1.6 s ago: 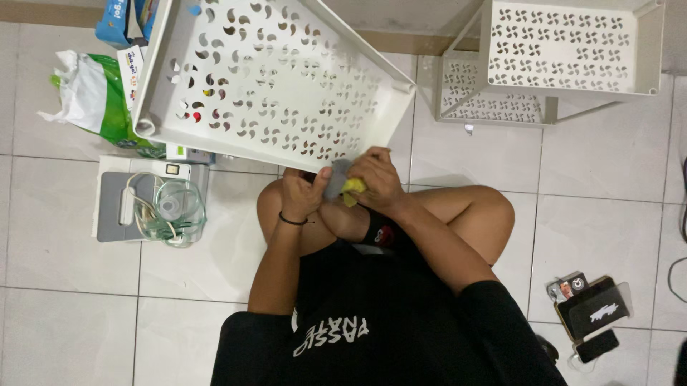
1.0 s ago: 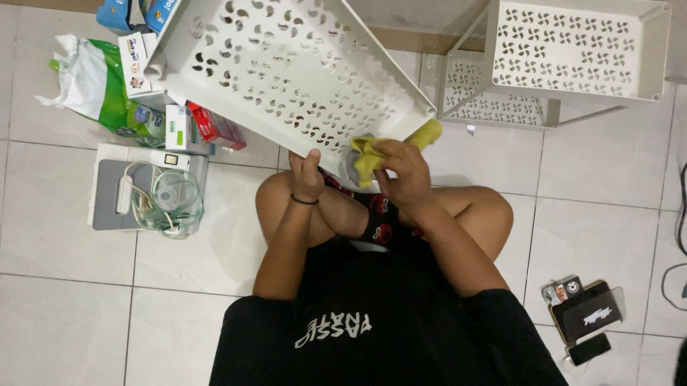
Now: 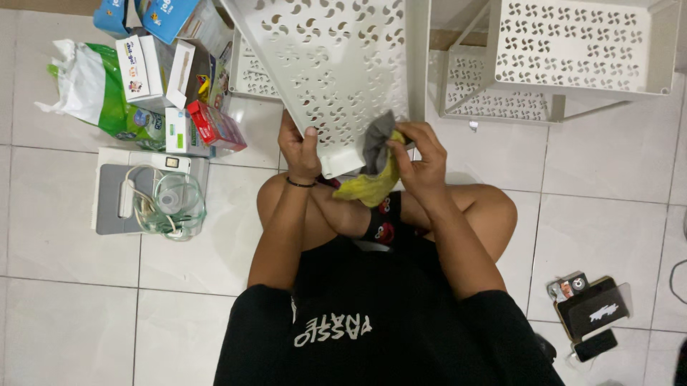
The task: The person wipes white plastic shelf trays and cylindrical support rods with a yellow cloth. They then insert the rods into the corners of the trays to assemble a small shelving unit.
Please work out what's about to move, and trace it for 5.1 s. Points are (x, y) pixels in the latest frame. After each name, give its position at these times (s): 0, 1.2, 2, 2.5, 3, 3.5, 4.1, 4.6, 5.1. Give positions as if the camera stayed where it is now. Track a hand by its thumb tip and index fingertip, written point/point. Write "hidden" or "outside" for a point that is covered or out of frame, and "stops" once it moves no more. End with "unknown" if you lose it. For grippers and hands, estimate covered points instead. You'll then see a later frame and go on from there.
white perforated shelf tray: (335, 59) (335, 61) (329, 52) (320, 63) (316, 61) (319, 61) (328, 63) (341, 90) (342, 98)
yellow and grey cloth: (375, 166) (349, 164) (363, 157) (375, 129) (360, 157) (377, 138) (339, 151) (371, 135) (379, 127)
left hand: (311, 129)/(302, 104) (311, 125)/(303, 107) (310, 124)/(296, 104) (296, 120)/(278, 97) (298, 119)/(288, 102) (295, 116)/(283, 94) (326, 156)/(320, 139) (308, 157)/(311, 152) (301, 159)/(302, 149)
right hand: (391, 142)/(396, 128) (333, 197)/(327, 154) (342, 195)/(332, 170) (394, 160)/(360, 141) (355, 182)/(342, 174) (379, 153)/(368, 152) (340, 173)/(333, 165) (368, 149)/(361, 147) (372, 143)/(365, 142)

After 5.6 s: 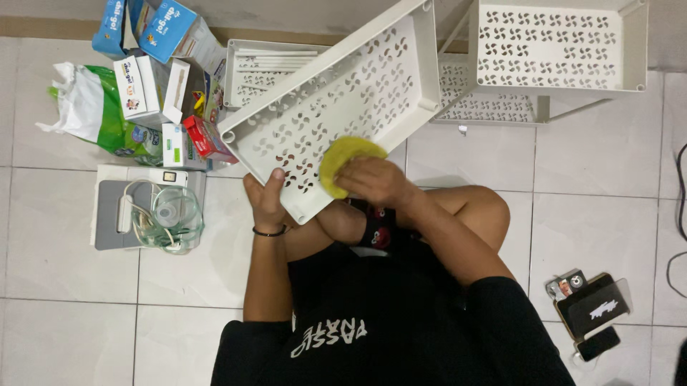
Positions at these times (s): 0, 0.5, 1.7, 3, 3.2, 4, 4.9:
white perforated shelf tray: (331, 113) (324, 142) (346, 4) (289, 51) (278, 50) (282, 50) (366, 33)
yellow and grey cloth: (349, 164) (384, 147) (452, 33) (397, 96) (371, 130) (404, 97) (348, 154)
left hand: (278, 170)/(278, 155) (271, 175)/(279, 170) (276, 105)/(279, 79) (344, 114)/(322, 88) (337, 121)/(325, 99) (335, 138)/(330, 125) (330, 148)/(325, 114)
right hand: (342, 187)/(338, 179) (380, 165)/(371, 160) (440, 57)/(432, 51) (387, 112)/(382, 115) (364, 148)/(360, 138) (398, 114)/(389, 110) (348, 188)/(334, 163)

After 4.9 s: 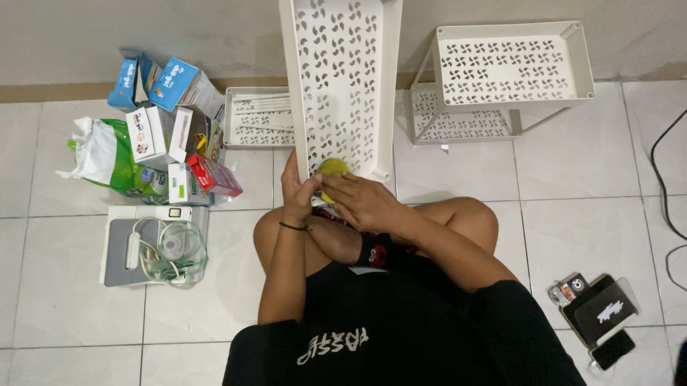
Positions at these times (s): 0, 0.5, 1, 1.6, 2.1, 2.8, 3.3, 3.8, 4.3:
white perforated shelf tray: (341, 75) (349, 107) (332, 106) (349, 112) (356, 121) (359, 124) (346, 104) (371, 126) (347, 103)
yellow and grey cloth: (334, 177) (367, 123) (336, 156) (329, 173) (371, 95) (379, 90) (345, 174) (376, 98) (369, 146)
left hand: (318, 173)/(312, 145) (308, 192)/(312, 158) (295, 195)/(297, 160) (303, 198)/(309, 167) (308, 206)/(314, 171) (316, 209)/(321, 172) (310, 195)/(309, 160) (322, 208)/(327, 170) (328, 186)/(310, 147)
right hand: (336, 207)/(322, 185) (386, 97)/(387, 79) (334, 191)/(310, 167) (314, 199)/(296, 167) (353, 96)/(361, 56) (367, 77)/(384, 44) (325, 177)/(336, 139) (362, 87)/(368, 50) (399, 124)/(372, 117)

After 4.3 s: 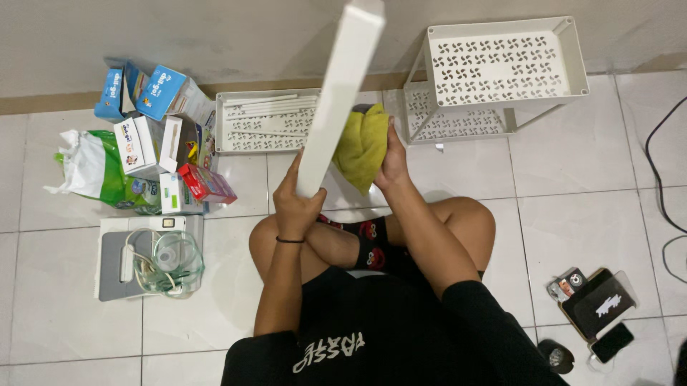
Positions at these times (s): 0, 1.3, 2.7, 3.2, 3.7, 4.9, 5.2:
white perforated shelf tray: (338, 102) (315, 131) (318, 130) (320, 134) (333, 155) (336, 162) (354, 169)
yellow and grey cloth: (363, 145) (408, 156) (356, 132) (349, 134) (363, 109) (349, 175) (334, 160)
left hand: (322, 188)/(301, 149) (286, 188)/(274, 165) (294, 212)/(289, 179) (304, 212)/(296, 184) (307, 227)/(301, 194) (305, 154)/(318, 152) (322, 169)/(336, 164)
right hand: (393, 121)/(365, 115) (450, 150)/(436, 135) (346, 157)/(342, 125) (336, 164)/(334, 134) (353, 124)/(342, 97) (356, 178)/(350, 170) (336, 182)/(330, 166)

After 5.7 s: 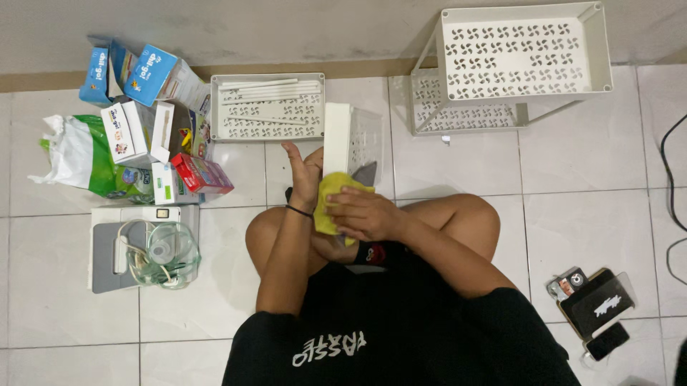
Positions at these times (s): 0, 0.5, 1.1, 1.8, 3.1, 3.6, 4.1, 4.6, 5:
white perforated shelf tray: (352, 155) (378, 138) (372, 144) (373, 157) (356, 150) (361, 149) (347, 156) (342, 165) (381, 174)
yellow and grey cloth: (341, 199) (369, 168) (394, 153) (391, 138) (387, 122) (344, 150) (394, 135) (412, 139) (443, 146)
left hand: (288, 146)/(345, 146) (357, 172)/(350, 162) (356, 188)/(346, 173) (359, 185)/(341, 178) (334, 173)/(319, 166) (330, 183)/(321, 172) (321, 189)/(310, 181) (291, 186)/(268, 159) (385, 202)/(364, 159)
right hand: (340, 222)/(333, 212) (365, 161)/(379, 131) (405, 136)/(411, 126) (392, 129)/(382, 117) (380, 123)/(377, 105) (349, 158)/(340, 135) (417, 116)/(399, 115) (425, 115)/(427, 137) (395, 134)/(416, 146)

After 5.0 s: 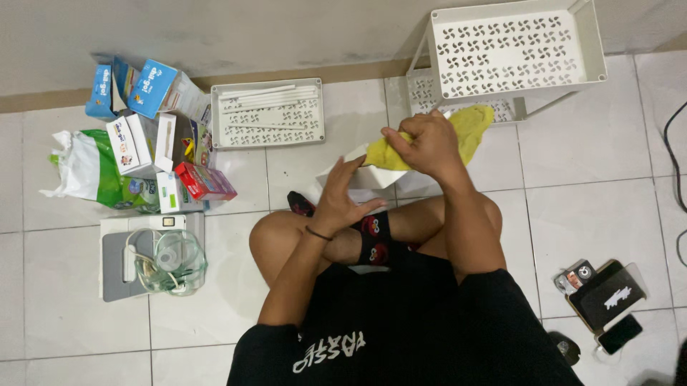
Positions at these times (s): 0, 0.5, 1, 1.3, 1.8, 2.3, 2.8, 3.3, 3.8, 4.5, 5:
white perforated shelf tray: (376, 172) (374, 141) (361, 139) (355, 136) (357, 132) (351, 134) (352, 137) (337, 154) (367, 158) (353, 171) (337, 179)
yellow and grey cloth: (435, 142) (368, 140) (380, 124) (381, 104) (330, 136) (370, 107) (387, 142) (381, 143) (340, 153) (366, 162) (387, 155)
left hand: (381, 200)/(359, 158) (355, 169)/(348, 152) (351, 164)/(344, 150) (346, 161)/(341, 148) (338, 166)/(332, 140) (344, 159)/(339, 143) (337, 166)/(329, 149) (339, 181)/(299, 138) (323, 154)/(325, 165) (295, 174)/(306, 192) (273, 164)/(285, 184)
right hand: (387, 132)/(409, 143) (333, 169)/(332, 145) (391, 107)/(392, 81) (365, 127)/(367, 96) (332, 160)/(322, 137) (388, 107)/(382, 87) (402, 114)/(393, 106) (380, 133)/(372, 133) (335, 155)/(339, 161) (359, 163)/(362, 162) (382, 148)/(387, 154)

